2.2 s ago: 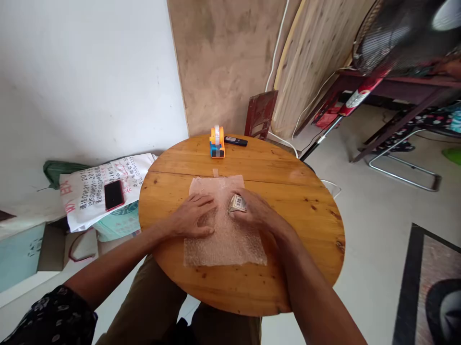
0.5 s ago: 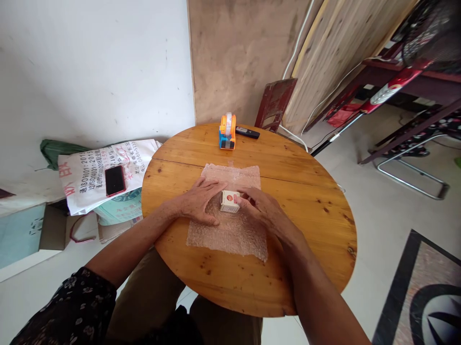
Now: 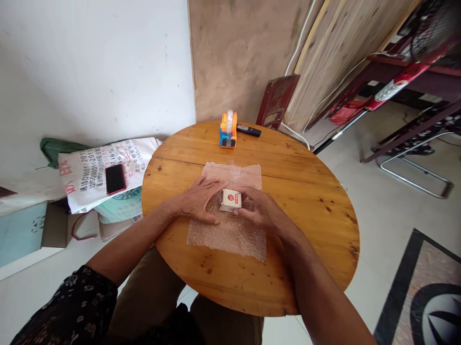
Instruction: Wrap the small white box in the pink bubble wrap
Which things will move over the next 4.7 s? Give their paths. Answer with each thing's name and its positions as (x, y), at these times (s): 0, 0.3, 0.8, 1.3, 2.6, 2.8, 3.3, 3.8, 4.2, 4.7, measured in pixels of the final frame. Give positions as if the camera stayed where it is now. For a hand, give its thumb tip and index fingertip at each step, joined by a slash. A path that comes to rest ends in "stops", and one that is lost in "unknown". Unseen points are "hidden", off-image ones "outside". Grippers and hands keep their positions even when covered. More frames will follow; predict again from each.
pink bubble wrap sheet: (228, 211) (228, 211) (228, 211) (233, 212) (237, 195) (236, 195) (232, 190) (233, 191) (229, 189) (229, 189)
left hand: (218, 224)/(227, 183) (218, 224)/(227, 184) (216, 224)/(229, 185) (210, 254)/(222, 233) (228, 196)/(224, 194) (228, 196)/(226, 190) (227, 194)/(226, 187) (201, 196)/(202, 185) (209, 203)/(195, 202) (219, 196)/(211, 196)
right hand: (234, 209)/(229, 194) (236, 211)/(228, 197) (238, 211)/(229, 195) (234, 214)/(229, 194) (244, 201)/(245, 200) (249, 195)/(248, 191) (228, 211)/(227, 205) (227, 210)/(221, 201) stops

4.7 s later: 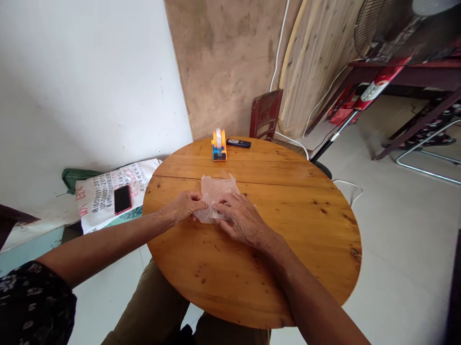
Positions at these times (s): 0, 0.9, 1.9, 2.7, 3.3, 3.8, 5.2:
pink bubble wrap sheet: (217, 198) (231, 194) (231, 199) (222, 193) (226, 199) (229, 201) (231, 205)
left hand: (210, 206)/(203, 207) (220, 213)/(226, 214) (221, 213)/(227, 216) (220, 212)/(223, 200) (220, 216)/(228, 205) (222, 218)/(231, 201) (222, 218)/(235, 210)
right hand: (219, 219)/(213, 212) (231, 221)/(223, 193) (239, 205)/(246, 194) (231, 222)/(224, 197) (245, 184)/(243, 170) (242, 180)/(241, 181) (235, 187)/(240, 189)

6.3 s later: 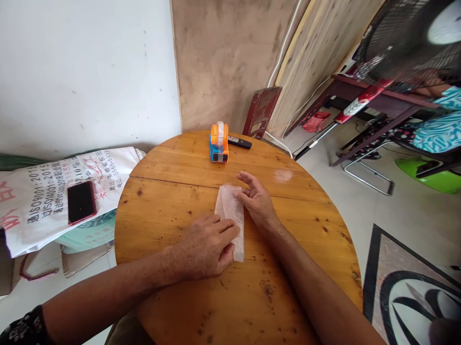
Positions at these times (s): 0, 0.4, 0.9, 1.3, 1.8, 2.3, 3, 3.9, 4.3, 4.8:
small white box: hidden hidden hidden hidden hidden hidden hidden (227, 226) (228, 230) (229, 235)
pink bubble wrap sheet: (230, 219) (230, 218) (232, 219) (234, 225) (229, 239) (227, 250) (229, 239) (227, 224) (227, 228) (229, 233)
left hand: (229, 243)/(238, 237) (230, 243)/(238, 238) (226, 241)/(237, 233) (226, 240)/(237, 228) (224, 236)/(224, 210) (218, 244)/(219, 241) (231, 236)/(229, 234) (230, 225)/(228, 222) (237, 230)/(242, 216) (240, 234)/(241, 220)
right hand: (233, 192)/(238, 174) (230, 194)/(231, 189) (233, 193)/(237, 194) (236, 207)/(242, 209) (236, 239)/(239, 243) (228, 258)/(219, 257) (234, 231)/(230, 228) (231, 234)/(231, 199) (234, 230)/(235, 197) (241, 228)/(245, 192)

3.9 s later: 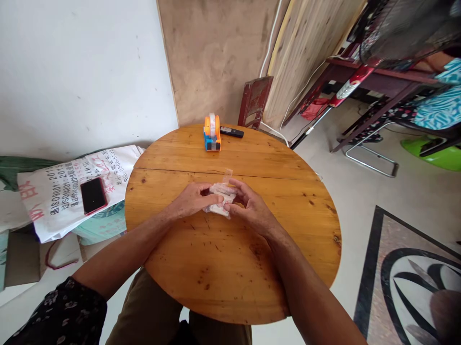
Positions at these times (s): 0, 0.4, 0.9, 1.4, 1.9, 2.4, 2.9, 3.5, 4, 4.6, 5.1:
small white box: (220, 201) (221, 204) (222, 207) (224, 205) (227, 214) (230, 216) (224, 213) (221, 209) (219, 207) (218, 204) (221, 203)
pink bubble wrap sheet: (220, 199) (221, 202) (222, 205) (223, 202) (227, 212) (230, 213) (223, 211) (220, 210) (218, 207) (217, 205) (220, 203)
left hand: (222, 199)/(222, 199) (227, 200)/(233, 192) (229, 203)/(233, 195) (228, 204)/(234, 191) (233, 220)/(240, 193) (233, 220)/(237, 208) (228, 212)/(231, 204) (219, 203)/(226, 195) (217, 199)/(223, 194) (216, 196)/(224, 196) (215, 197)/(224, 192)
right hand: (223, 206)/(224, 180) (226, 203)/(227, 177) (230, 199)/(234, 171) (235, 191)/(234, 176) (232, 193)/(231, 198) (239, 190)/(241, 199) (232, 197)/(231, 201) (228, 200)/(222, 202) (227, 201)/(220, 203) (225, 203)/(219, 200) (222, 215)/(220, 186)

